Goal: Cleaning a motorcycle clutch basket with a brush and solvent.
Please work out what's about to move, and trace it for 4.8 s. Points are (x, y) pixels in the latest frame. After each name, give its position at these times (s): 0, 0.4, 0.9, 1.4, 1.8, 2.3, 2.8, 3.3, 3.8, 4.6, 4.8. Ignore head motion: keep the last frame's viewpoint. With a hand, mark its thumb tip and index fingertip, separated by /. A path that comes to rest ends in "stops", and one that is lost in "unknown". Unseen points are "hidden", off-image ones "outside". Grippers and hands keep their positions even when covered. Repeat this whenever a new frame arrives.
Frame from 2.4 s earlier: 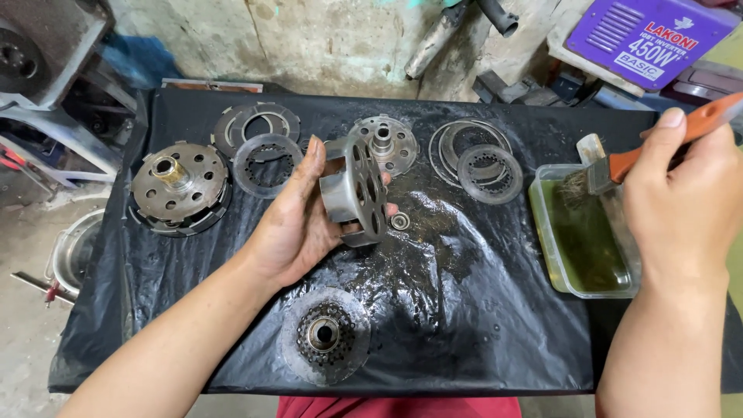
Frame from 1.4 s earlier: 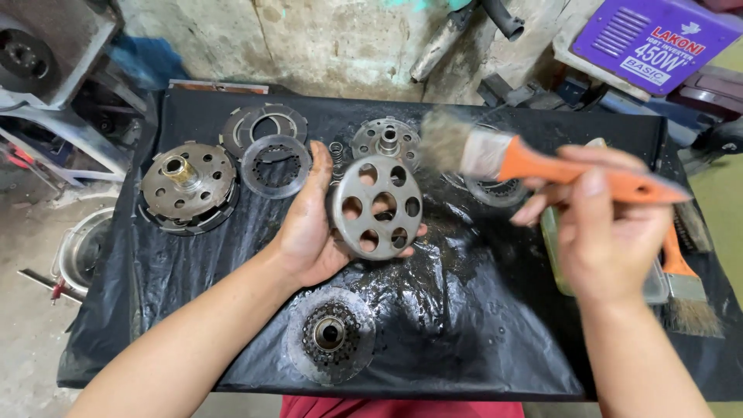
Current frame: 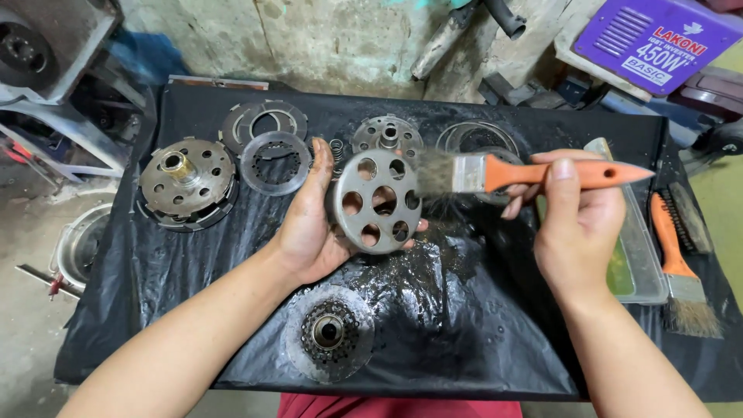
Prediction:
round metal clutch basket with holes: (377, 201) (377, 199) (373, 202) (363, 193) (365, 196) (368, 194) (367, 193) (367, 197) (373, 203) (361, 193) (360, 191)
paintbrush with orange and grey handle: (525, 174) (492, 189) (444, 216) (475, 228) (463, 220) (457, 215) (505, 175) (446, 255) (433, 226) (447, 240) (477, 211)
left hand: (315, 142)/(409, 160) (310, 144)/(409, 158) (312, 148)/(388, 167) (293, 140)/(392, 151) (304, 142)/(397, 161) (301, 140)/(398, 153) (298, 142)/(393, 149) (300, 139)/(393, 147) (311, 147)/(396, 157) (292, 141)/(386, 148) (286, 133)/(382, 141)
right hand: (564, 160)/(535, 161) (523, 182)/(503, 177) (478, 242)/(465, 215) (525, 268)/(495, 240) (499, 226)/(494, 214) (502, 202)/(476, 193) (544, 181)/(532, 168) (477, 287)/(464, 269) (459, 268)/(451, 248) (473, 283)/(463, 266) (511, 226)/(506, 210)

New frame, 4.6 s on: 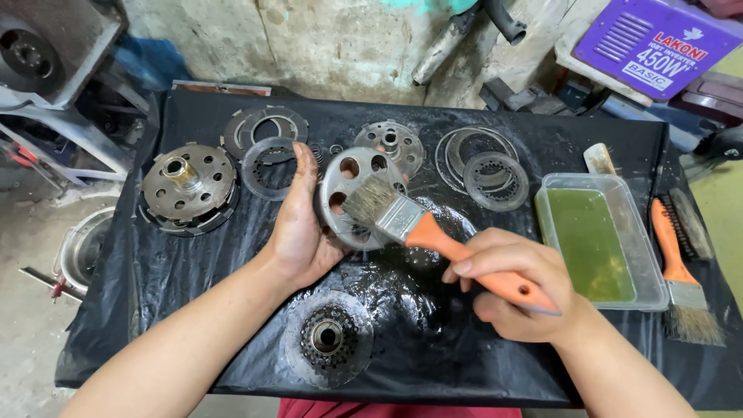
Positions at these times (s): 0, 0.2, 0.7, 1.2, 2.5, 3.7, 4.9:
round metal clutch basket with holes: (362, 199) (361, 197) (354, 192) (354, 191) (354, 192) (349, 188) (366, 206)
paintbrush with orange and grey handle: (447, 246) (476, 217) (476, 228) (490, 226) (463, 230) (477, 230) (441, 237)
left hand: (294, 147)/(387, 154) (288, 139)/(383, 147) (284, 145)/(377, 142) (284, 143)/(378, 143) (284, 144)/(375, 143) (280, 143)/(372, 141) (305, 154)/(390, 161)
right hand: (472, 289)/(462, 272) (510, 232)/(505, 216) (510, 254)/(508, 234) (521, 233)/(525, 224) (486, 255)/(482, 240) (504, 240)/(511, 225) (479, 279)/(461, 273)

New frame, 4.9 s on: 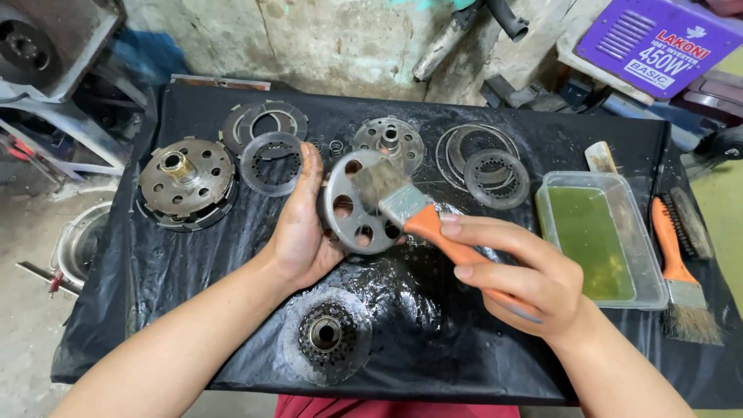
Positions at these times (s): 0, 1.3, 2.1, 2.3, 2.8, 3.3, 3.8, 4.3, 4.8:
round metal clutch basket with holes: (365, 202) (345, 182) (357, 195) (360, 195) (364, 199) (362, 196) (355, 191) (368, 204) (359, 196)
paintbrush with orange and grey handle: (441, 235) (467, 245) (481, 201) (492, 195) (488, 192) (506, 195) (488, 250) (467, 219) (505, 241)
left hand: (303, 149)/(389, 158) (274, 137)/(363, 132) (293, 142)/(383, 141) (292, 143)/(383, 142) (294, 145)/(387, 146) (299, 143)/(388, 143) (288, 142)/(379, 138) (304, 148)/(395, 151) (289, 144)/(383, 143)
right hand: (479, 277)/(461, 271) (495, 270)/(496, 270) (512, 219)/(539, 200) (517, 220)/(546, 213) (515, 223)/(539, 210) (528, 216)/(564, 201) (503, 280)/(532, 247) (477, 259)/(520, 248) (523, 265)/(558, 250)

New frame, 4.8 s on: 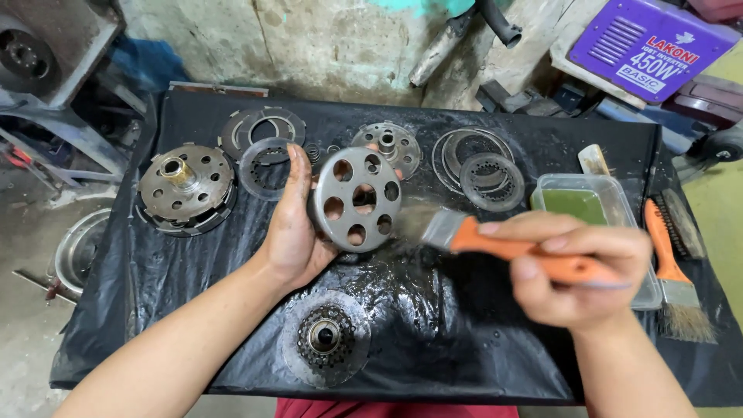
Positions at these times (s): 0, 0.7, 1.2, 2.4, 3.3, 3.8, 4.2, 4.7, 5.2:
round metal clutch basket with holes: (356, 200) (358, 203) (357, 203) (366, 210) (368, 210) (363, 203) (359, 198) (361, 204) (364, 208)
paintbrush with orange and grey handle: (499, 243) (611, 173) (607, 167) (532, 185) (467, 191) (493, 191) (481, 217) (508, 197) (434, 223)
left hand: (288, 149)/(380, 149) (293, 153)/(383, 151) (291, 153)/(381, 152) (301, 158)/(393, 164) (312, 156)/(399, 174) (318, 155)/(388, 158) (310, 155)/(376, 160) (316, 156)/(384, 157) (318, 159)/(383, 169)
right hand: (518, 266)/(551, 251) (597, 150)/(627, 138) (638, 146)/(658, 111) (614, 186)/(619, 183) (521, 204)/(536, 189) (544, 186)/(562, 185) (534, 217)/(561, 212) (556, 185)/(581, 188) (481, 267)/(486, 263)

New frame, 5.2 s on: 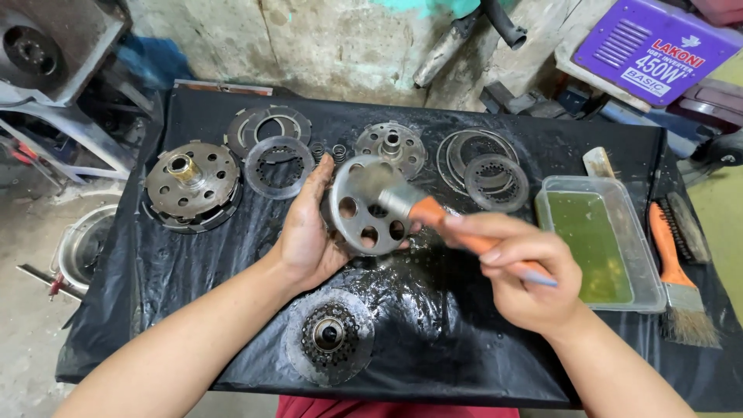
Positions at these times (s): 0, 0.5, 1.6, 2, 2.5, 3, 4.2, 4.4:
round metal clutch basket with holes: (370, 206) (360, 194) (366, 200) (370, 207) (362, 195) (350, 187) (350, 189) (354, 193)
paintbrush with orange and grey handle: (441, 221) (475, 225) (509, 188) (441, 232) (483, 213) (495, 216) (515, 202) (490, 204)
left hand: (325, 156)/(389, 167) (313, 151)/(383, 153) (319, 153)/(390, 151) (324, 157)/(392, 168) (312, 147)/(384, 146) (299, 143)/(369, 139) (298, 145)/(375, 140) (303, 147)/(381, 145)
right hand: (487, 266)/(492, 261) (514, 230)/(540, 206) (553, 191)/(578, 189) (491, 276)/(493, 271) (531, 249)/(556, 255) (539, 222)/(574, 213) (559, 205)/(598, 204) (526, 233)/(562, 218)

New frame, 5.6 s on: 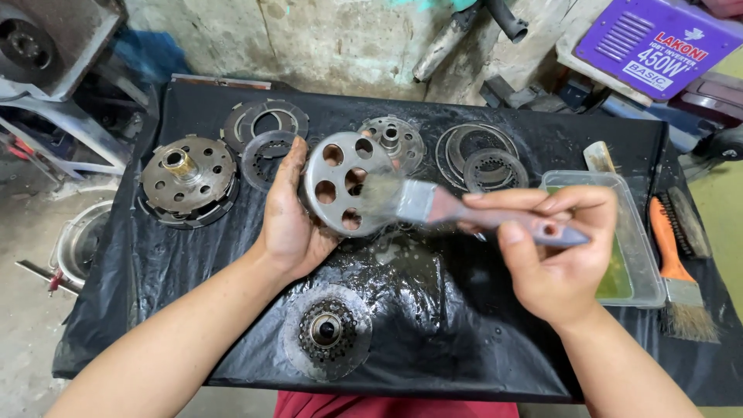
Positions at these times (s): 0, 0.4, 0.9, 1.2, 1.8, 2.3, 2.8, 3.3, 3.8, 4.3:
round metal clutch basket with holes: (349, 185) (352, 187) (357, 190) (354, 188) (358, 193) (356, 194) (359, 192) (362, 197) (360, 195) (351, 185)
paintbrush with orange and grey handle: (470, 214) (462, 212) (458, 211) (507, 181) (477, 192) (469, 201) (464, 201) (504, 177) (435, 218) (482, 212)
left hand: (298, 138)/(371, 134) (300, 141)/(376, 139) (306, 144)/(378, 144) (303, 142)/(380, 142) (307, 145)/(380, 143) (303, 146)/(378, 145) (306, 144)/(378, 144) (312, 145)/(389, 147) (311, 144)/(379, 147) (298, 139)/(371, 140)
right hand: (507, 225)/(549, 214) (506, 223)/(533, 205) (506, 212)/(523, 196) (556, 181)/(585, 175) (530, 199)/(548, 184) (524, 211)/(546, 195) (518, 213)/(539, 196) (552, 186)/(580, 183) (479, 263)/(496, 269) (523, 212)/(555, 197)

